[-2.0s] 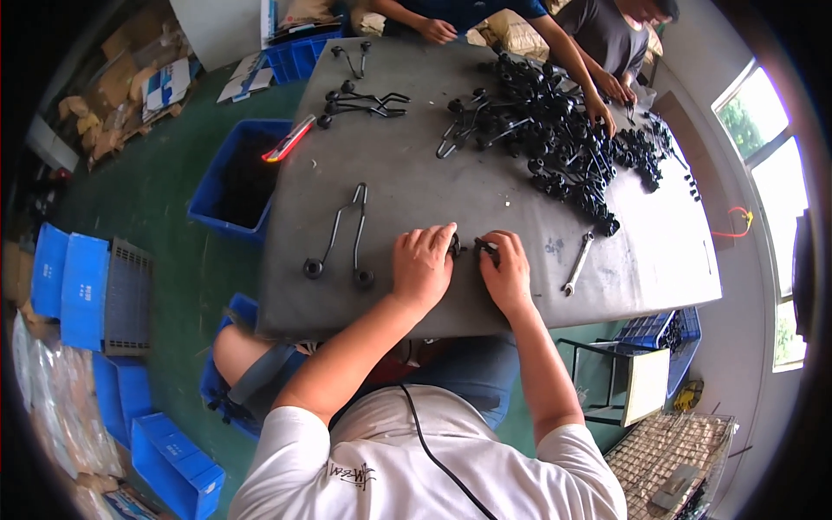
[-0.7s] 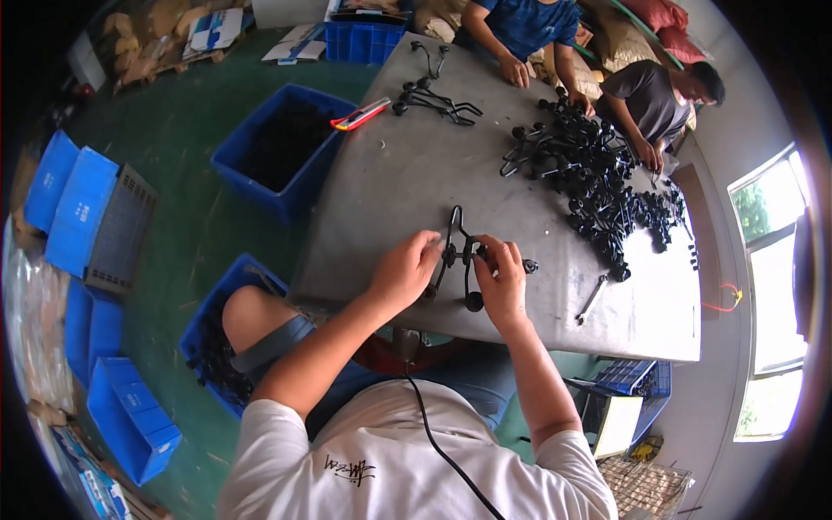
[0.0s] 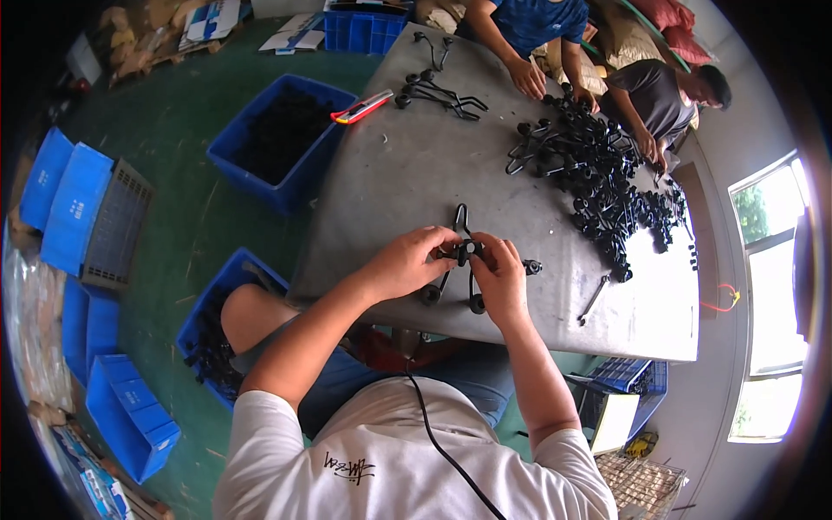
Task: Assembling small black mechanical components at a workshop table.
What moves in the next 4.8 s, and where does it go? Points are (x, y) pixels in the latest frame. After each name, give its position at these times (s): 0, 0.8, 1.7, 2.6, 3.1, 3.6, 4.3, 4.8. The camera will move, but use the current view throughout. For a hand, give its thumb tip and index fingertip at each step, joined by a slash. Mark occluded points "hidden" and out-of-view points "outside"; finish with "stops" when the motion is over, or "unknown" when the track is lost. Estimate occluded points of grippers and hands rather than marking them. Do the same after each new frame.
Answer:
black clamp half: (530, 266) (530, 266) (530, 266) (532, 260) (529, 250) (478, 255) (467, 249) (469, 248)
left hand: (453, 263)/(454, 242) (444, 258)/(445, 236) (458, 263)/(470, 228) (444, 264)/(458, 234) (443, 262)/(455, 231) (443, 262)/(456, 230) (446, 263)/(460, 229) (443, 258)/(451, 226)
right hand: (473, 261)/(474, 236) (473, 259)/(473, 234) (466, 256)/(471, 234) (535, 253)/(534, 251) (521, 252)/(527, 244) (479, 251)/(473, 238) (467, 249)/(470, 240) (458, 244)/(466, 237)

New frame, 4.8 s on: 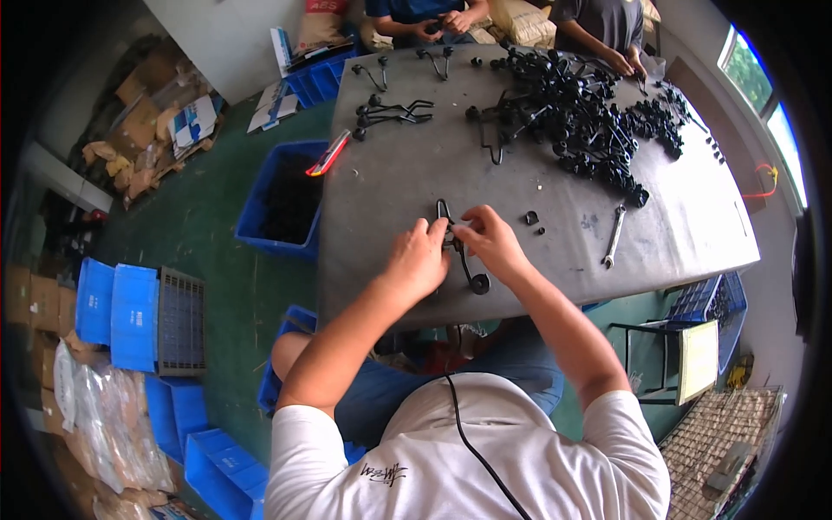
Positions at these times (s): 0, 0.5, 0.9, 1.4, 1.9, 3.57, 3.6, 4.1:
small black curved clip: (530, 218) (530, 218) (530, 218) (488, 242) (484, 244) (456, 245) stops
left hand: (444, 254)/(440, 222) (448, 262)/(425, 240) (443, 252)/(423, 238) (433, 240)/(423, 245) (434, 243)/(426, 249) stops
right hand: (452, 237)/(459, 227) (464, 228)/(455, 241) (477, 229)/(487, 218) (487, 236)/(482, 229) (483, 251)/(485, 235) (465, 249)/(467, 241) (465, 249)/(468, 242) (466, 247)/(474, 258)

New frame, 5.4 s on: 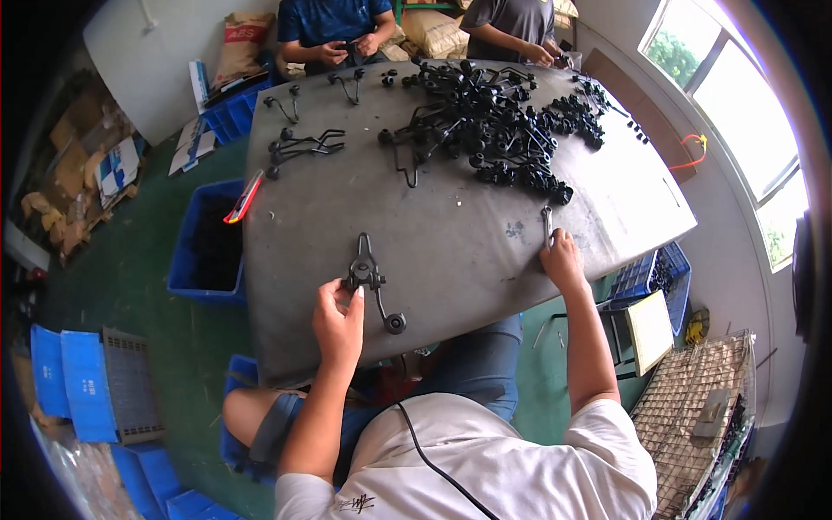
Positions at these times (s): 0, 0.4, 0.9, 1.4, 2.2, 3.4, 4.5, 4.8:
black wire bracket with round ends: (368, 281) (374, 279) (374, 282) (374, 278) (386, 276) hidden hidden hidden
black clamp half: (372, 274) (376, 268) (376, 271) (376, 268) (383, 259) hidden hidden hidden
silver wrench: (547, 230) (482, 250) (412, 321) (394, 235) (400, 233) (523, 211) (558, 223) (568, 227)
left hand: (360, 291)/(342, 283) (363, 290)/(347, 281) (365, 292)/(347, 281) (366, 295)/(349, 281) (378, 285)/(363, 278) (277, 444)/(269, 440) (411, 273)/(409, 251) (396, 265)/(400, 251)
right hand: (547, 248)/(555, 235) (477, 262)/(477, 255) (405, 303)/(402, 295) (391, 235)/(394, 247) (400, 244)/(400, 248) (539, 220)/(547, 219) (540, 169)/(540, 159) (402, 207)/(396, 186)

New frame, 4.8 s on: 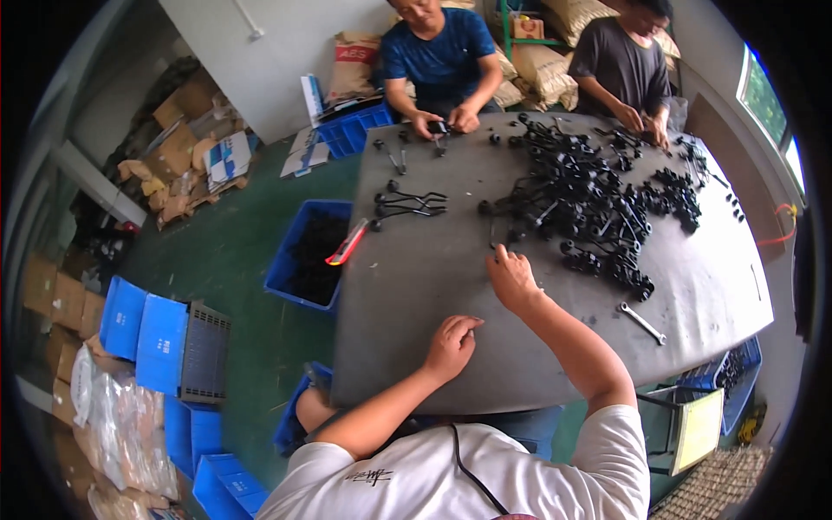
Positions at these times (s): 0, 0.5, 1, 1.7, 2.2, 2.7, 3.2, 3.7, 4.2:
black wire bracket with round ends: (499, 230) (465, 182) (413, 246) stops
black wire bracket with round ends: hidden hidden hidden hidden hidden hidden (542, 265) (583, 106) (376, 285)
left hand: (471, 334)/(477, 323) (438, 323)/(429, 303) (438, 311)/(425, 282) (425, 275)/(408, 254) (420, 278)/(407, 260) (423, 281)/(416, 267) (429, 279)/(422, 262) (428, 277)/(416, 259) (436, 286)/(421, 259)
right hand: (489, 276)/(486, 255) (521, 145)/(513, 149) (500, 220)/(491, 200) (550, 171)/(553, 157) (615, 44)/(612, 36) (576, 198)/(563, 182) (557, 251)/(550, 234) (606, 55)/(606, 70) (535, 230)/(527, 207)

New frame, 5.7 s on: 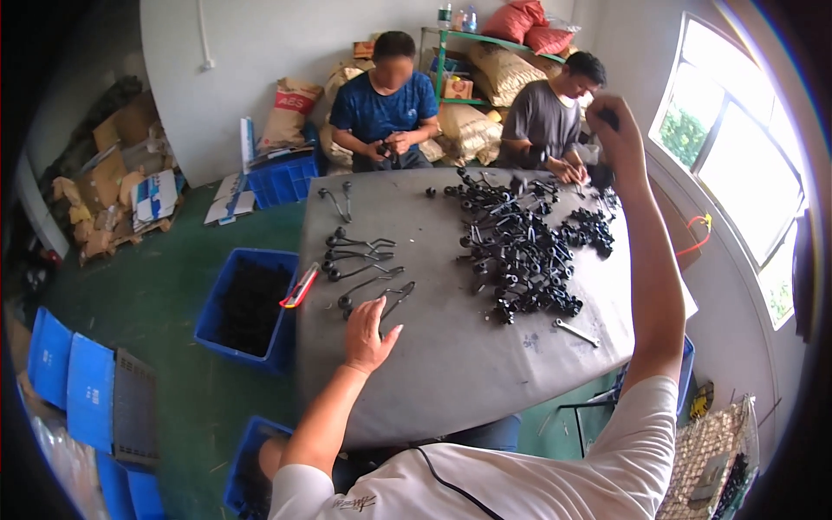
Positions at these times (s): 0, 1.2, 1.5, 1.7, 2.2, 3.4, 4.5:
black wire bracket with round ends: (576, 146) (311, 377) (368, 373) (418, 357) (406, 351) (367, 328) hidden
tangled bunch of black wire brackets: hidden hidden hidden hidden hidden (579, 228) (634, 461)
left hand: (399, 326)/(386, 297) (298, 328)/(325, 324) (377, 332)/(408, 332) (418, 313)/(412, 310) (398, 343)/(402, 324) (365, 348)/(363, 333) (345, 327)/(348, 314)
right hand: (587, 114)/(590, 106) (396, 351)/(387, 321) (381, 406)/(379, 390) (431, 385)/(426, 381) (431, 363)/(427, 348) (583, 183)/(587, 180) (685, 430)/(683, 429)

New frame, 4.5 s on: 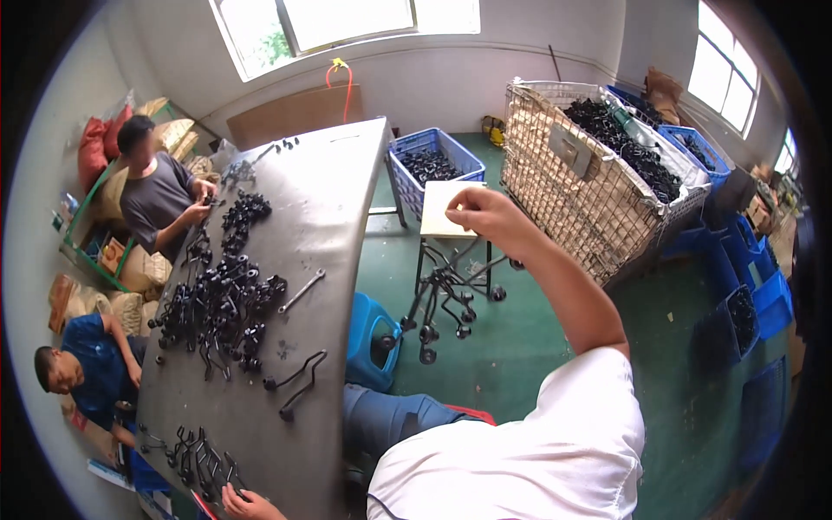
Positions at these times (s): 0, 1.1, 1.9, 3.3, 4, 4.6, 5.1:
black wire bracket with round ends: (298, 382) (278, 396) (266, 422) (261, 470) (254, 484) stops
black bolted clamp: hidden hidden hidden (260, 356) (273, 427) (281, 416) (284, 421)
left hand: (237, 494)/(225, 488) (301, 484)/(275, 476) (302, 485)/(282, 481) (306, 465)/(278, 463) (271, 460)/(248, 450) (286, 420)/(266, 413) (290, 422)/(273, 417)
right hand: (448, 215)/(449, 214) (322, 380)/(301, 367) (307, 405)/(296, 405) (268, 363)/(257, 340) (277, 418)/(260, 418) (283, 403)/(281, 400) (286, 410)/(282, 406)

